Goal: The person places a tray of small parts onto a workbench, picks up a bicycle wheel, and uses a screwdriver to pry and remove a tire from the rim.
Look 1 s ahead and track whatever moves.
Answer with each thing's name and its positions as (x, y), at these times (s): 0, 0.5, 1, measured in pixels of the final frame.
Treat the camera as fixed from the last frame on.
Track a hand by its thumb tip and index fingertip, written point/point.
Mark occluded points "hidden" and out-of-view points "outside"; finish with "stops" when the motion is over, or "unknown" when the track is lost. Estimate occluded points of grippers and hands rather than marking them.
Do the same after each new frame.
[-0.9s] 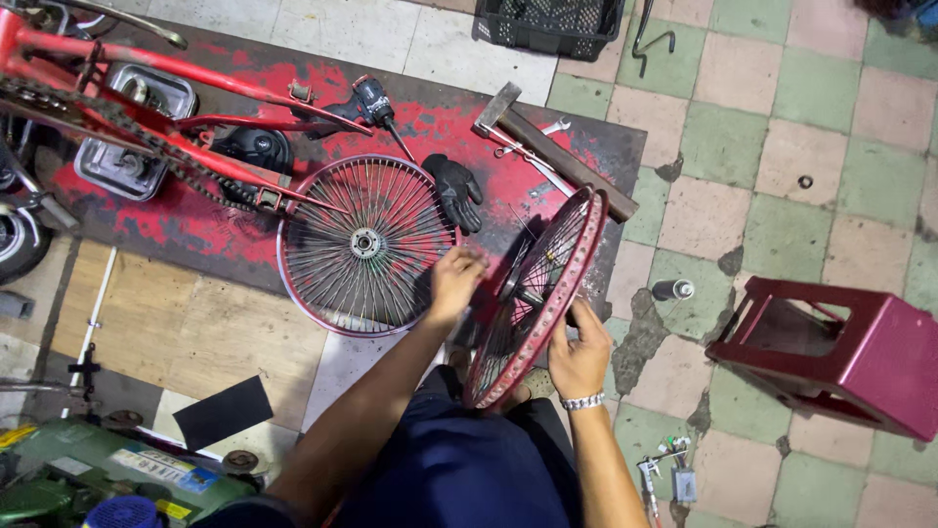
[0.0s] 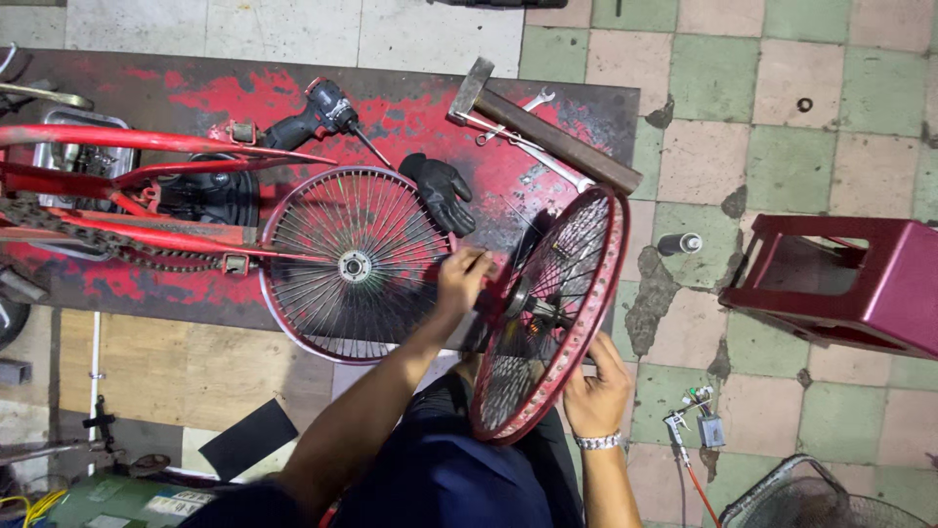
red-rimmed spoked bicycle wheel: (548, 312) (550, 348) (591, 391)
left hand: (486, 260)/(490, 255) (578, 404)/(555, 342) (574, 408)/(574, 365)
right hand: (569, 347)/(576, 327) (573, 365)/(575, 348) (551, 411)/(556, 369)

